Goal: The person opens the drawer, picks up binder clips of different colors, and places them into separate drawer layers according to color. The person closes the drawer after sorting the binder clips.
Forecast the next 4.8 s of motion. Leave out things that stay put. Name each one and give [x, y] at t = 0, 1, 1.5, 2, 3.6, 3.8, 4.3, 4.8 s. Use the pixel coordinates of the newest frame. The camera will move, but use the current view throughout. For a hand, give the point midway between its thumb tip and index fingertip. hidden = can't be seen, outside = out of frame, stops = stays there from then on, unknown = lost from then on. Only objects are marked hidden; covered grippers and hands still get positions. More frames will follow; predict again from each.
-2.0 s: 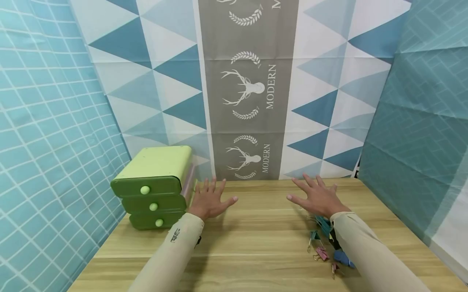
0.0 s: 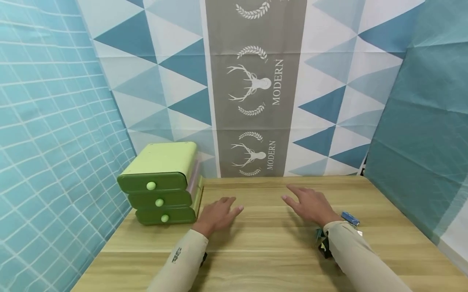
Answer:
left hand: [235, 203] [217, 216] [194, 217] [163, 216] unknown
right hand: [283, 193] [262, 216] [247, 219] [229, 220] [193, 212] [189, 209] [184, 205] [185, 206]

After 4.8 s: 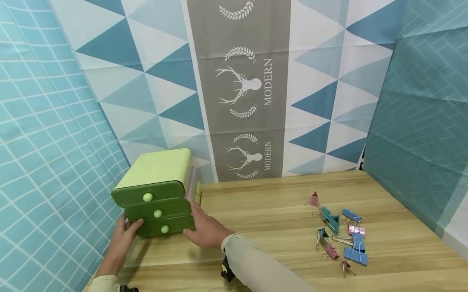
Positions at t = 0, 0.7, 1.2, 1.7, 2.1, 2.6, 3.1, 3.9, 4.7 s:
green three-drawer organizer: [157, 192] [167, 191] [185, 191] [208, 189] [222, 188] [234, 186] [245, 185] [252, 181] [253, 178]
dark green drawer with round knob: [165, 226] [175, 226] [191, 227] [215, 224] [228, 223] [239, 223] [250, 221] [256, 215] [256, 212]
left hand: [129, 212] [139, 213] [155, 215] [180, 212] [194, 210] [207, 209] [218, 204] [223, 194] [227, 188]
right hand: [182, 215] [192, 216] [212, 216] [237, 213] [250, 210] [262, 209] [273, 208] [277, 205] [282, 201]

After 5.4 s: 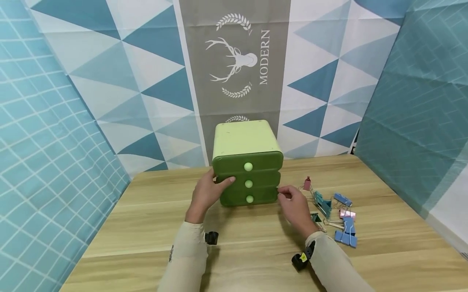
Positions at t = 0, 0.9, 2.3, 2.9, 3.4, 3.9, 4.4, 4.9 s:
dark green drawer with round knob: [249, 197] [249, 197] [248, 198] [248, 200] [249, 200] [249, 202] [250, 205] [250, 207]
left hand: [225, 175] [216, 157] stops
right hand: [275, 193] [250, 204] [243, 202] [243, 203] [242, 204] [243, 205] [243, 215] [242, 221]

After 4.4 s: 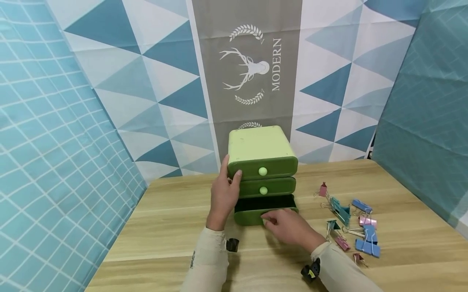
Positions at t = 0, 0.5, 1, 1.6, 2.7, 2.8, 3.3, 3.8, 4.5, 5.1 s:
dark green drawer with round knob: [265, 211] [265, 213] [266, 216] [267, 221] [268, 224] stops
right hand: [259, 221] [258, 227] [257, 238] [258, 257] [259, 261] [259, 261] [266, 261] [278, 236] [294, 222] [308, 217]

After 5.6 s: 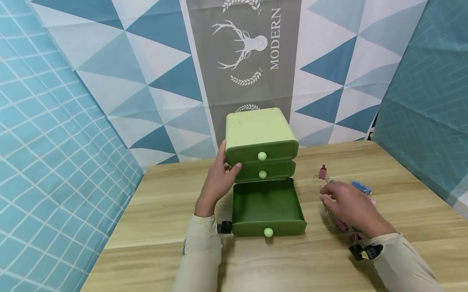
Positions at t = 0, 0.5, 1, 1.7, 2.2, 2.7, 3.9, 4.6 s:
teal binder clip: [332, 209] [332, 209] [332, 209] [329, 211] [330, 210] [327, 206] [316, 198] [301, 190]
right hand: [318, 197] [322, 199] [326, 203] [328, 207] [328, 206] [329, 202] [319, 192] [307, 187]

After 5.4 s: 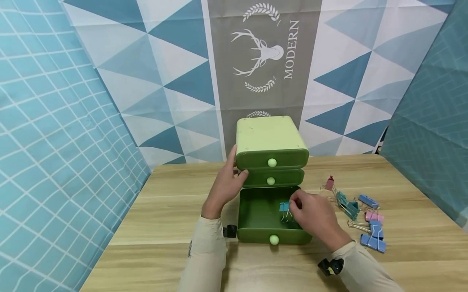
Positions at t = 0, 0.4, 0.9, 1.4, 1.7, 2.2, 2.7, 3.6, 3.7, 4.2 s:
teal binder clip: [284, 208] [274, 210] [267, 217] [263, 219] [262, 219] [261, 224] stops
right hand: [289, 205] [278, 208] [269, 212] [264, 214] [263, 215] [263, 215] [265, 213] [288, 206] [290, 205] [309, 202]

